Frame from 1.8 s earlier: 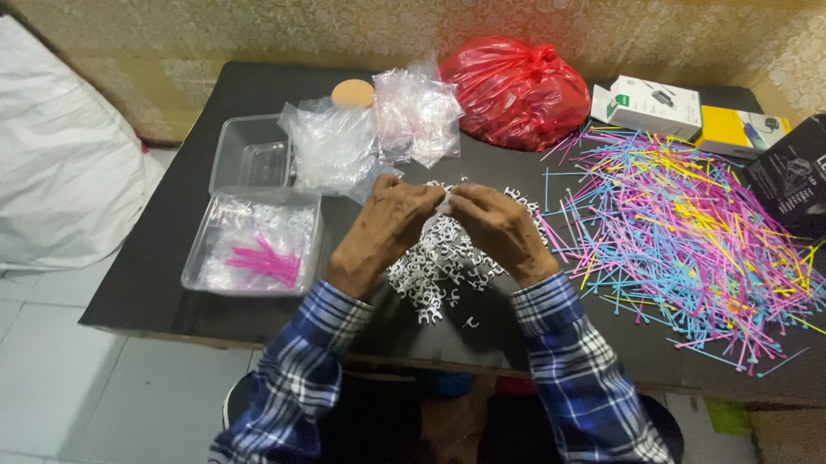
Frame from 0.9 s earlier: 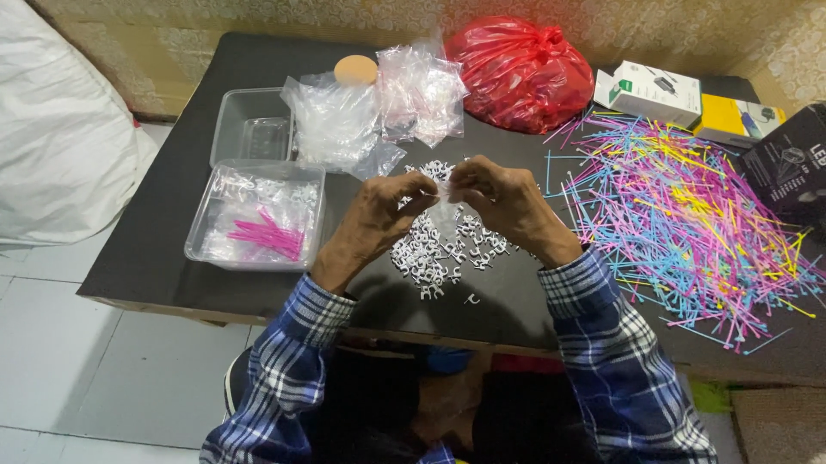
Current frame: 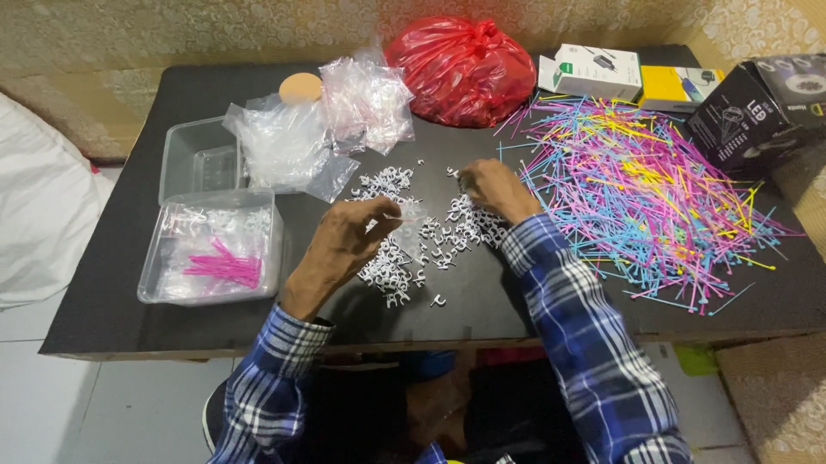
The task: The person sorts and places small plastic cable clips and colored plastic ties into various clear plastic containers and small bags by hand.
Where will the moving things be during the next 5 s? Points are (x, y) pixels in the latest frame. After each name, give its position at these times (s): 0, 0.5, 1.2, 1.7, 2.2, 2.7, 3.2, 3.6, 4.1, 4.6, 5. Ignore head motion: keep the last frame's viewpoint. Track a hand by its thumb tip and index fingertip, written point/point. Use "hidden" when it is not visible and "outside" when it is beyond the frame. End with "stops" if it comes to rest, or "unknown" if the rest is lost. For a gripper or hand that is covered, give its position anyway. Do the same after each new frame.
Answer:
white cable clip: hidden hidden hidden hidden hidden hidden hidden (441, 212) (437, 190) hidden hidden
left hand: (393, 223)/(402, 221) (402, 228)/(406, 221) (411, 221)/(411, 213) (416, 222)/(415, 210) (419, 221)/(414, 209) (419, 220)/(415, 209) (397, 209)/(389, 201) (393, 213)/(387, 202) (402, 216)/(398, 207) (402, 213)/(398, 206) (399, 213)/(393, 201)
right hand: (468, 187)/(461, 179) (458, 233)/(451, 225) (423, 202)/(418, 191) (419, 198)/(415, 191) (427, 199)/(416, 194) (425, 197)/(411, 197) (457, 237)/(448, 216) (450, 220)/(442, 217) (436, 200)/(437, 186) (423, 194)/(416, 180) (448, 237)/(441, 216)

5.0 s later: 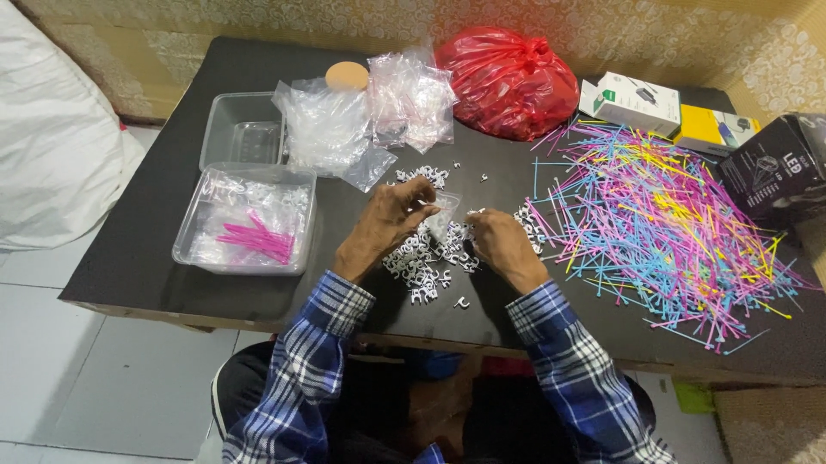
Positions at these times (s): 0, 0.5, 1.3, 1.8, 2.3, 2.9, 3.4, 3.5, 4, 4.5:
small clear zip bag: (441, 215) (445, 214) (451, 217) (451, 206) (447, 190) (432, 187) (431, 181) stops
white cable clip: (469, 219) (480, 193) (444, 183) hidden hidden hidden hidden hidden hidden hidden
left hand: (438, 213)/(433, 201) (443, 213)/(439, 205) (448, 213)/(444, 205) (442, 201)/(436, 197) (438, 212)/(425, 183) (427, 206)/(420, 195) stops
right hand: (474, 243)/(470, 222) (491, 202)/(484, 191) (454, 189)/(445, 175) (445, 213)/(465, 182) (440, 199)/(435, 201) (431, 213)/(435, 190) (436, 205)/(436, 192) (434, 205)/(437, 193) stops

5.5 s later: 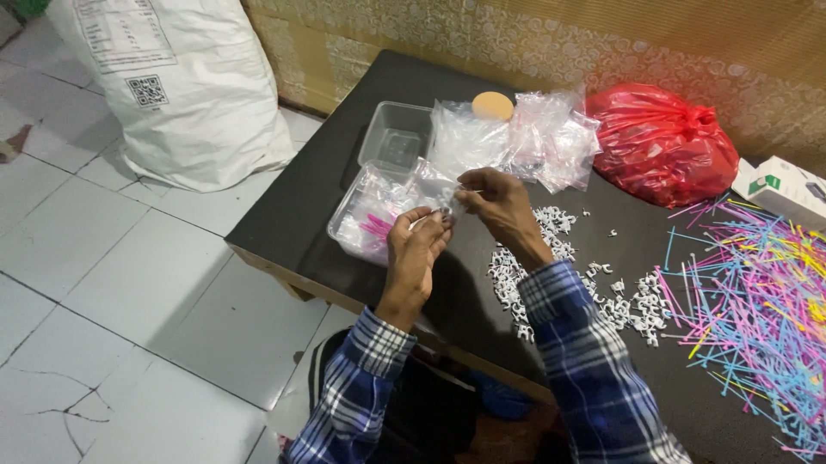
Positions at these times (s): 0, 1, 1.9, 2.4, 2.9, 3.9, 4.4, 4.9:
small clear zip bag: (434, 191) (419, 208) (428, 206) (426, 205) hidden hidden hidden hidden
larger clear plastic bag: (505, 190) (505, 190) (505, 190) (505, 190) (490, 192) (483, 185) (534, 176) (615, 198)
left hand: (443, 215)/(429, 208) (432, 204)/(433, 204) (448, 202)/(438, 205) (448, 210)/(442, 208) (477, 186)/(484, 173) (466, 170)/(465, 136) (542, 171)/(525, 139) (597, 217)/(592, 209)
right hand: (454, 195)/(460, 178) (441, 220)/(435, 208) (434, 215)/(434, 206) (434, 211)/(434, 195) (496, 193)/(501, 176) (496, 165)/(489, 161) (570, 169)/(567, 157) (662, 200)/(652, 195)

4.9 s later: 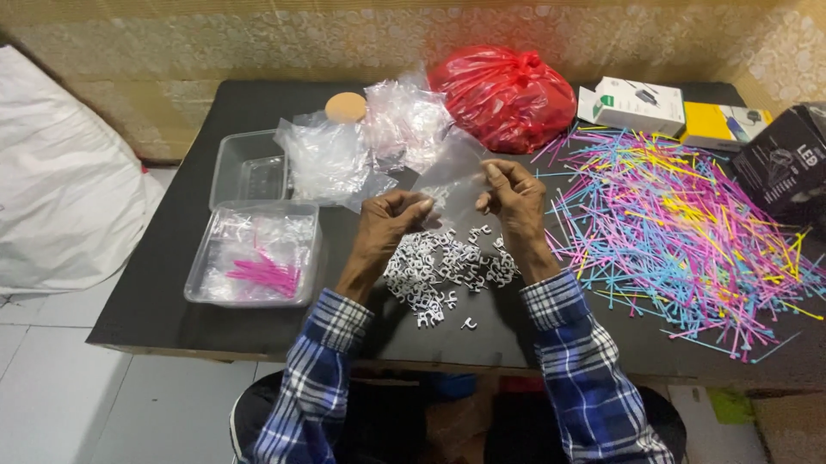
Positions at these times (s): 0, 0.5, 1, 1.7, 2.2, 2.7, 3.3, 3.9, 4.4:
larger clear plastic bag: (452, 178) (464, 191) (474, 189) (471, 200) (482, 193) (506, 231) (534, 241) (520, 243) (519, 247)
left hand: (435, 205)/(433, 197) (475, 189)/(463, 189) (477, 201)/(466, 173) (463, 206)/(465, 192) (460, 205)/(472, 194) (487, 219)/(491, 213) (510, 220)/(509, 231) (491, 226)/(494, 236) (493, 226)/(492, 243)
right hand: (491, 167)/(485, 164) (466, 213)/(475, 199) (493, 204)/(499, 189) (491, 208)/(495, 189) (494, 210)/(482, 214) (543, 239)/(535, 221) (613, 243)/(609, 238) (605, 241)/(604, 240) (650, 226)/(646, 220)

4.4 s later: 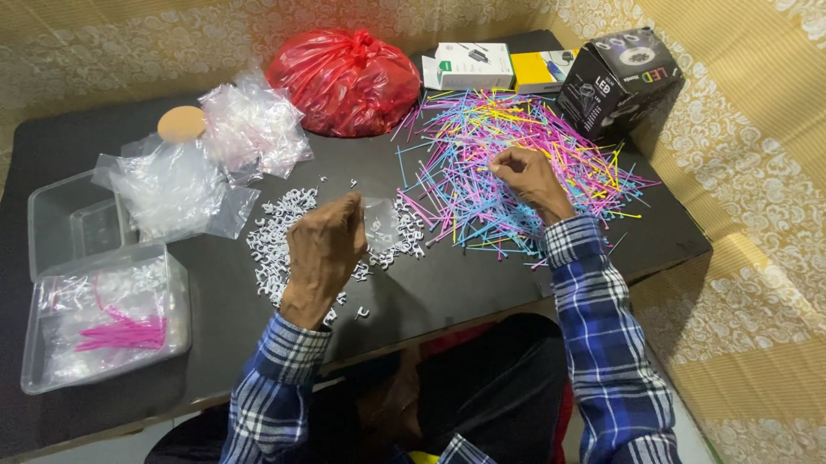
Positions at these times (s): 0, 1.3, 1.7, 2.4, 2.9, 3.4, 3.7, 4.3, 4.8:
larger clear plastic bag: (378, 223) (387, 226) (384, 222) (394, 224) (368, 219) (359, 228) (361, 229) (367, 224) (359, 224)
pink cable tie: (493, 168) (490, 153) (460, 171) (388, 208) hidden hidden hidden hidden hidden
pink cable tie: hidden hidden hidden hidden hidden hidden (436, 189) (412, 171) (410, 201)
left hand: (351, 209)/(354, 225) (361, 211)/(362, 233) (356, 207)/(359, 220) (369, 201)/(371, 214) (345, 192)/(354, 209) (335, 208)/(339, 218) (334, 207)/(345, 215) (346, 203)/(349, 210) (332, 197)/(341, 201)
right hand: (492, 171)/(489, 166) (489, 155)/(487, 149) (462, 162)/(463, 156) (398, 192)/(388, 191) (424, 183)/(416, 181) (430, 202)/(436, 199) (439, 193)/(437, 185) (421, 168)/(425, 163) (412, 194)/(405, 186)

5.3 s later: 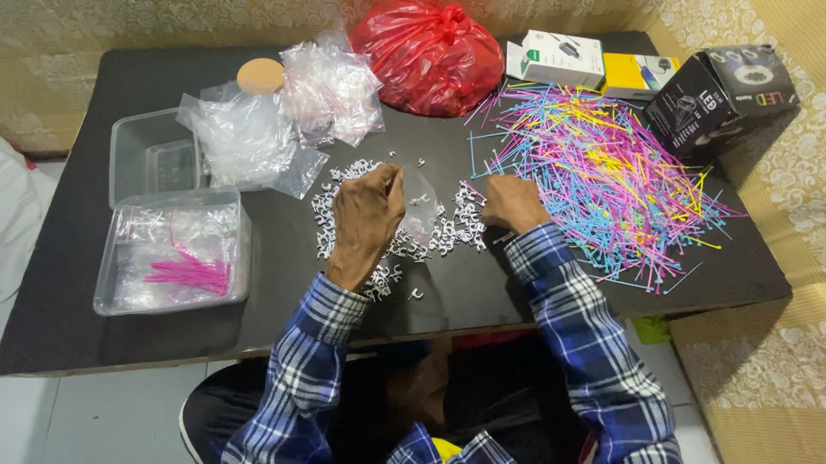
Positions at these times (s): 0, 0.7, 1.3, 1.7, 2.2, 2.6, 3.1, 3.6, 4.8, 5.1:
larger clear plastic bag: (417, 206) (422, 210) (420, 211) (420, 212) (422, 209) (439, 208) (459, 212) (463, 208) (453, 207) (453, 207)
pink cable tie: hidden hidden hidden hidden (495, 165) (502, 157) (460, 196) (463, 201) hidden hidden
left hand: (396, 179)/(405, 183) (402, 184)/(410, 187) (402, 185)/(408, 188) (401, 188)/(406, 190) (404, 184)/(409, 186) (416, 179)/(421, 194) (440, 177)/(435, 192) (445, 170)/(451, 168) (434, 178)/(442, 175) (434, 179)/(444, 178)
right hand: (489, 211)/(497, 208) (482, 205)/(496, 204) (477, 195)/(484, 194) (476, 196)/(485, 197) (500, 176)/(500, 175) (511, 157)/(509, 149) (471, 182)/(465, 190) (471, 173)/(459, 174) (532, 192)/(517, 187) (531, 194)/(529, 194)

